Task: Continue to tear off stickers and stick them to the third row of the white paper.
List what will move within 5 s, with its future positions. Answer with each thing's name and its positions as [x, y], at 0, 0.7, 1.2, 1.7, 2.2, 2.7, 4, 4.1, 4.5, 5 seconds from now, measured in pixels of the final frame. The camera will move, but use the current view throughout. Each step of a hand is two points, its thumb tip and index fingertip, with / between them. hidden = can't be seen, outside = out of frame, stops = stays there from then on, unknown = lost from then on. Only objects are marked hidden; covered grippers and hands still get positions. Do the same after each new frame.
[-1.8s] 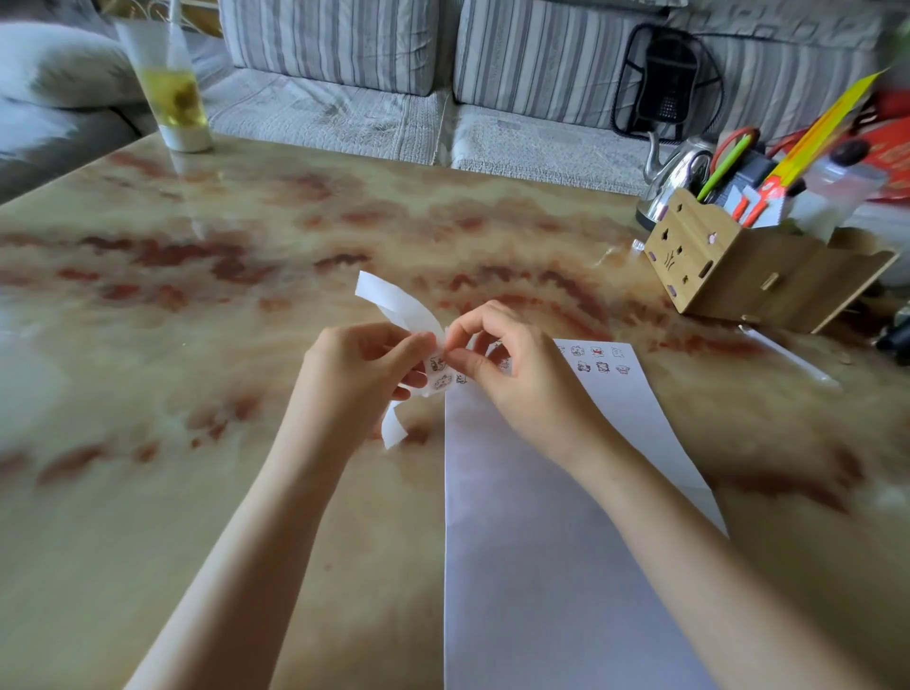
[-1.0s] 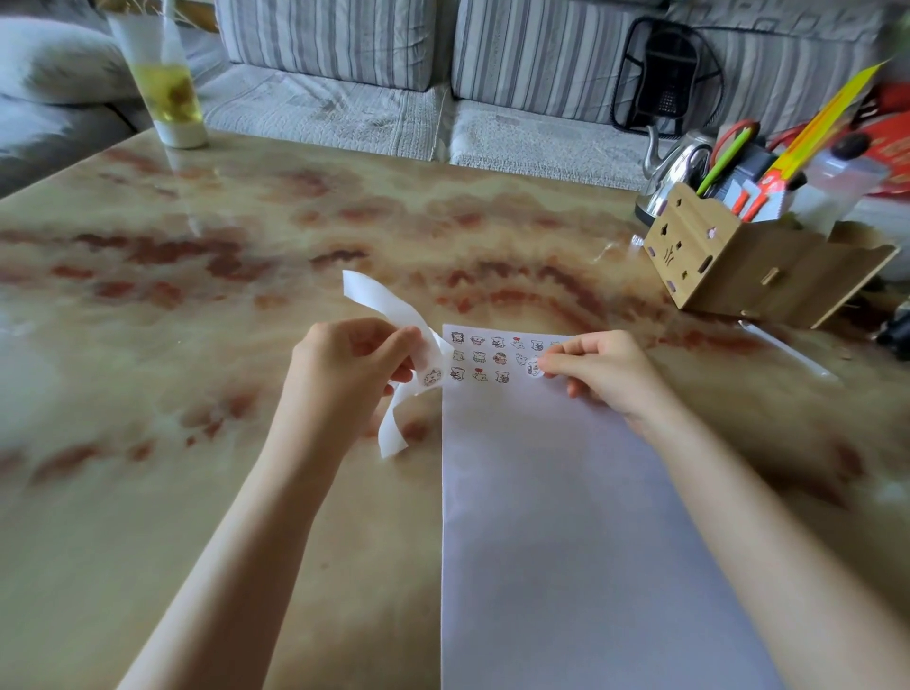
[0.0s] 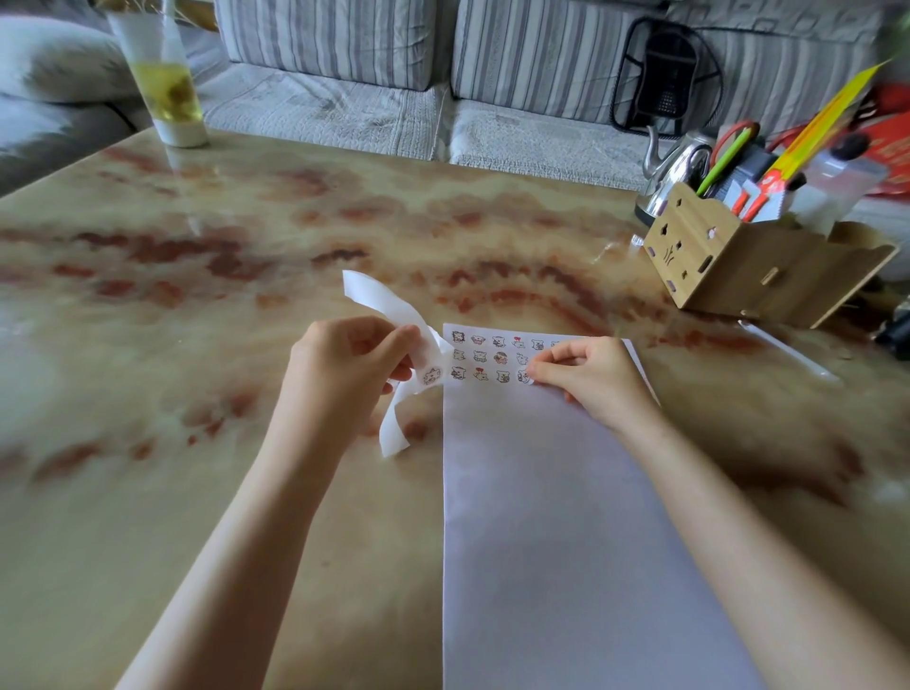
round cartoon sticker: [432, 374] [431, 374] [430, 374] [423, 359] [433, 350] [436, 357] [548, 370] stops
left hand: [408, 326]/[422, 351] [406, 326]/[424, 351] [405, 325]/[420, 351] [390, 313]/[404, 341] [421, 321]/[430, 341] [427, 330]/[437, 344] [412, 333]/[426, 353] stops
right hand: [530, 370]/[529, 372] [522, 371]/[533, 369] [524, 365]/[538, 360] [431, 358]/[432, 346] [441, 341]/[440, 334] [446, 349]/[443, 347] [549, 366]/[553, 368] [549, 367]/[553, 366] stops

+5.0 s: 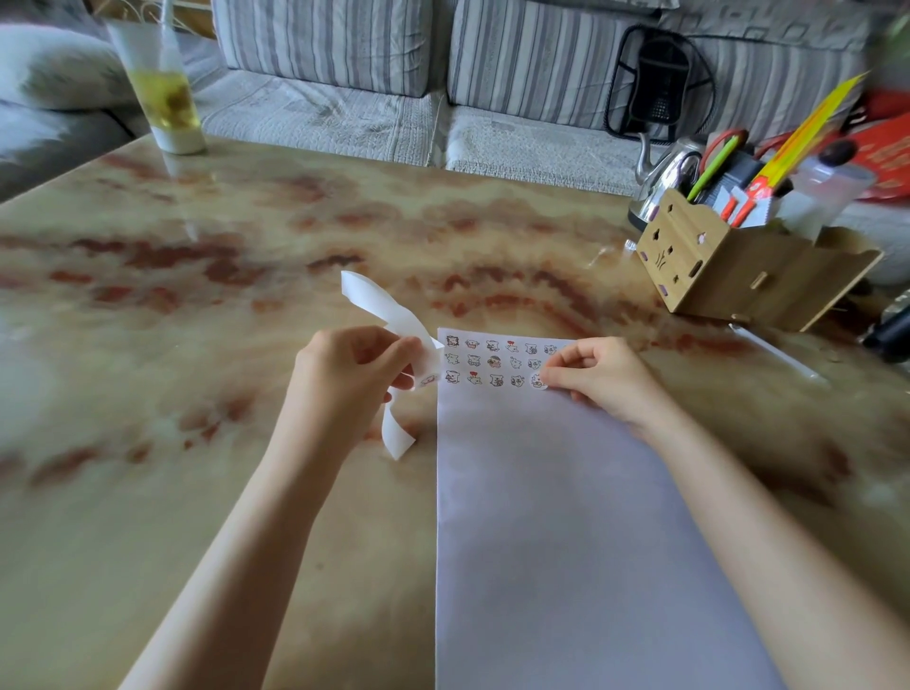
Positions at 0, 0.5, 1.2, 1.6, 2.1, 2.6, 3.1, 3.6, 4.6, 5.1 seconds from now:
round cartoon sticker: [428, 380] [428, 380] [427, 380] [428, 370] [424, 362] [431, 351] [439, 363] [496, 349] [559, 378] [559, 378]
left hand: [409, 338]/[421, 356] [408, 337]/[422, 358] [406, 337]/[421, 357] [400, 326]/[415, 348] [396, 314]/[410, 334] [418, 324]/[427, 344] [427, 332]/[439, 353] [415, 332]/[426, 359] stops
right hand: [539, 377]/[545, 376] [537, 376]/[541, 376] [531, 372]/[549, 368] [547, 351]/[552, 359] [434, 351]/[433, 345] [442, 349]/[441, 343] [444, 356]/[445, 352] [503, 348]/[504, 350] [563, 371]/[565, 377] [561, 375]/[564, 378]

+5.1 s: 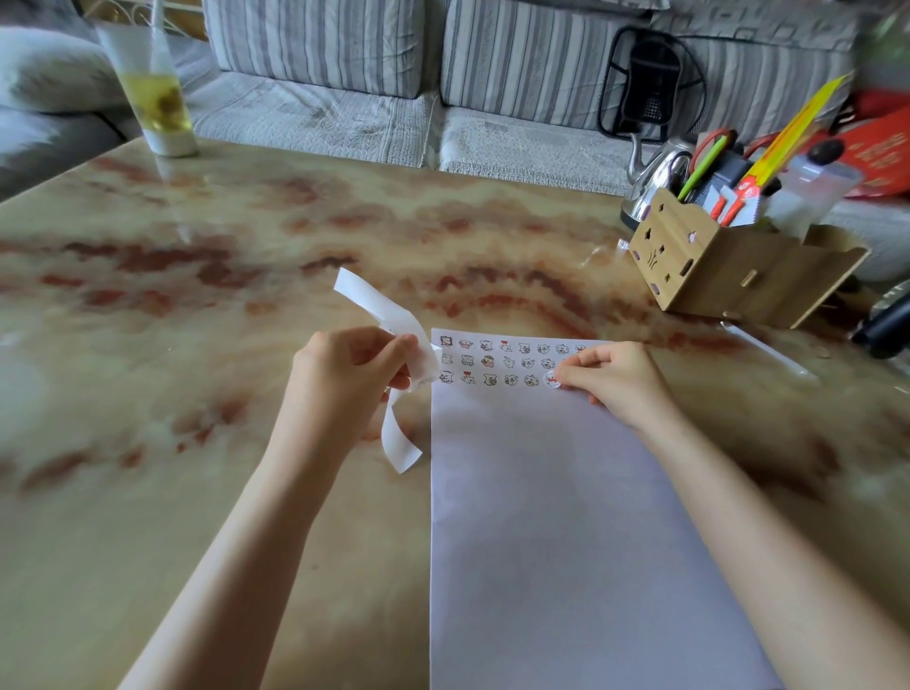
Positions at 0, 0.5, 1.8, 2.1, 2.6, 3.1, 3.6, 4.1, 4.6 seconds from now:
round cartoon sticker: hidden hidden [416, 357] [424, 355] [428, 357] [465, 352] [578, 372] [573, 378] [572, 379]
left hand: [405, 330]/[416, 357] [403, 333]/[418, 358] [388, 299]/[409, 335] [415, 326]/[424, 344] [420, 329]/[430, 349] [406, 332]/[418, 355] stops
right hand: [554, 373]/[557, 377] [550, 376]/[564, 367] [420, 346]/[421, 340] [431, 342]/[427, 337] [431, 345]/[432, 343] [472, 348]/[474, 352] [583, 367]/[585, 370] [579, 375]/[579, 375] [578, 376]/[579, 377]

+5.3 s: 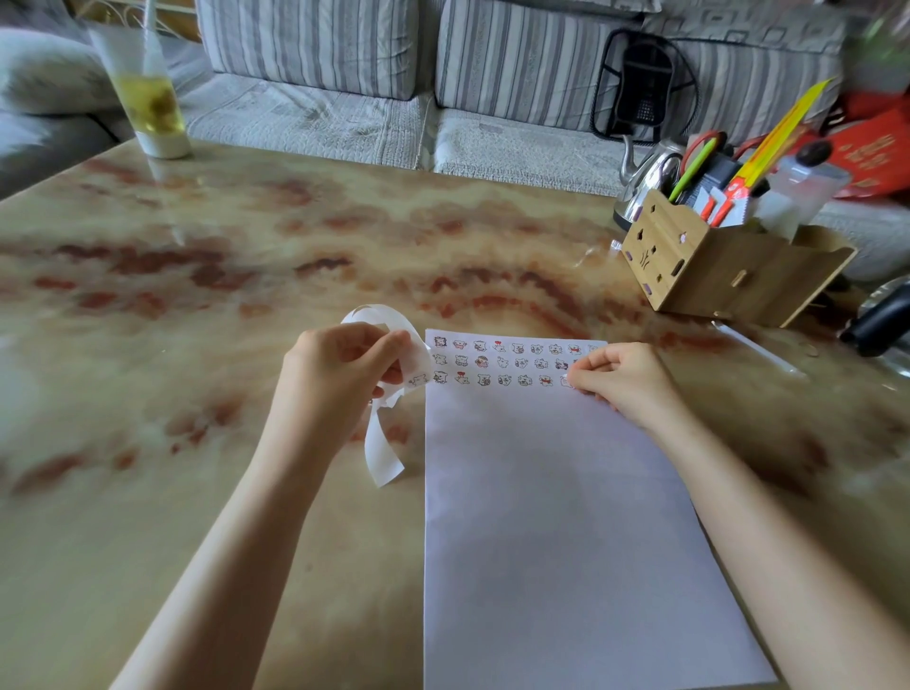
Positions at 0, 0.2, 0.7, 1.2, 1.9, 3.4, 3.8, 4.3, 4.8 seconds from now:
round cartoon sticker: hidden hidden hidden hidden [412, 375] [426, 363] [429, 365] [494, 345] [591, 376]
left hand: [397, 330]/[411, 353] [397, 331]/[411, 354] [395, 333]/[410, 354] [395, 333]/[410, 355] [390, 327]/[408, 349] [417, 331]/[429, 352] [422, 337]/[432, 357] [402, 335]/[417, 355] [401, 335]/[418, 355]
right hand: [571, 379]/[571, 379] [569, 379]/[572, 378] [571, 366]/[591, 363] [560, 374]/[585, 365] [565, 356]/[580, 360] [432, 354]/[431, 346] [432, 354]/[436, 354] [504, 343]/[506, 345] [598, 373]/[599, 378]

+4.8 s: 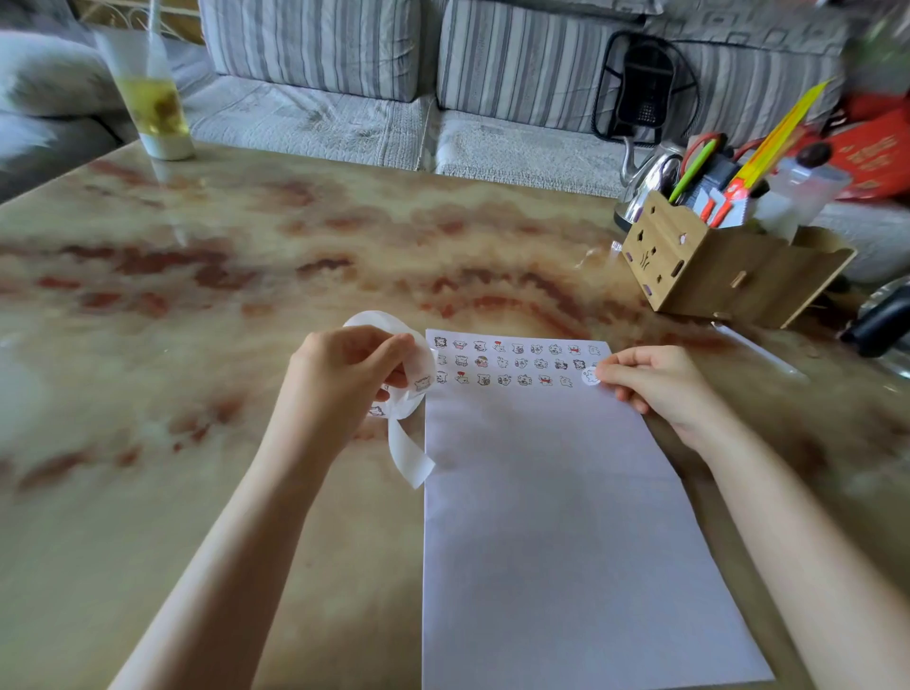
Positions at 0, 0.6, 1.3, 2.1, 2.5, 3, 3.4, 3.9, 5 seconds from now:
white sticker backing strip: [404, 329] [405, 328] [404, 327] [403, 327] [414, 347] [409, 346] [419, 369] [422, 375] [420, 365]
round cartoon sticker: [422, 384] [422, 384] [422, 383] [420, 383] [420, 376] [414, 360] [424, 352] [429, 355] [615, 351]
left hand: [401, 334]/[418, 354] [401, 336]/[418, 356] [399, 336]/[417, 356] [399, 336]/[417, 352] [396, 327]/[411, 345] [388, 311]/[403, 333] [404, 320]/[420, 336] [416, 326]/[429, 343] [402, 331]/[414, 353]
right hand: [598, 373]/[598, 378] [594, 378]/[595, 379] [587, 381]/[594, 379] [581, 375]/[590, 369] [604, 356]/[593, 354] [426, 352]/[424, 339] [431, 342]/[426, 333] [436, 346]/[431, 342] [620, 350]/[621, 352]

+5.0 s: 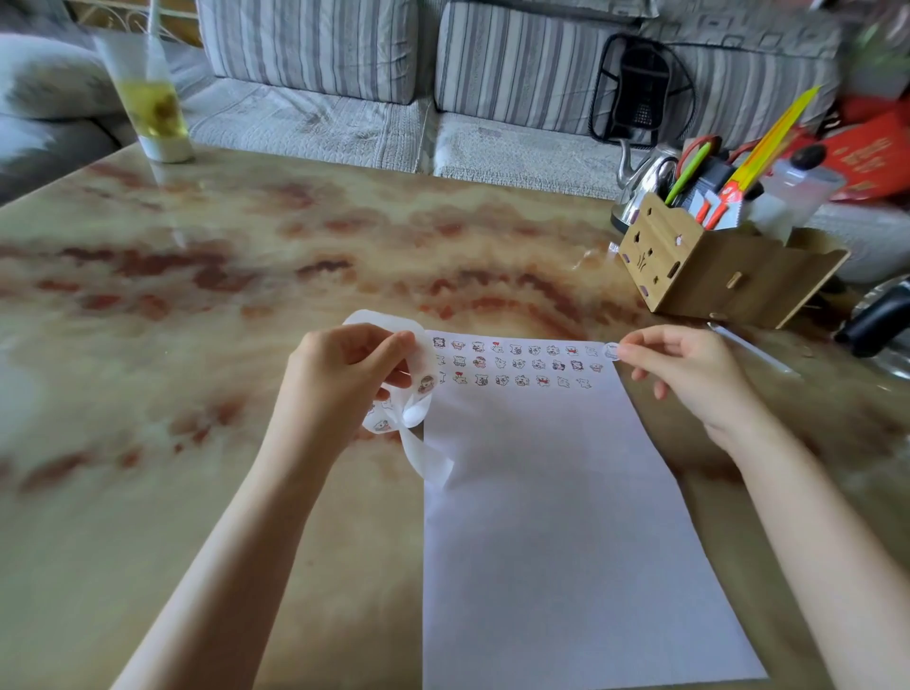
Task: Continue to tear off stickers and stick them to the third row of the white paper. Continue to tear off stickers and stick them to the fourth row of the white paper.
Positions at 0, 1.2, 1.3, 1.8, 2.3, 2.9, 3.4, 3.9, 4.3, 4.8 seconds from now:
white sticker backing strip: [419, 366] [418, 366] [418, 366] [417, 366] [416, 365] [414, 364] [406, 352] [400, 380] [393, 382] [394, 385]
round cartoon sticker: [611, 351] [603, 382] [603, 382] [603, 382] [601, 382] stops
left hand: [402, 333]/[414, 354] [402, 334]/[414, 355] [400, 332]/[412, 355] [399, 332]/[414, 354] [396, 330]/[411, 354] [394, 329]/[409, 351] [376, 316]/[391, 339] [378, 317]/[394, 336] [368, 315]/[387, 334] [368, 318]/[387, 332]
right hand: [617, 351]/[617, 352] [607, 380]/[608, 379] [606, 379]/[608, 379] [604, 379]/[606, 379] [602, 382]/[613, 373] [603, 383]/[601, 381] [436, 359]/[434, 347] [407, 334]/[407, 329] [396, 335]/[390, 327] [394, 333]/[392, 329]

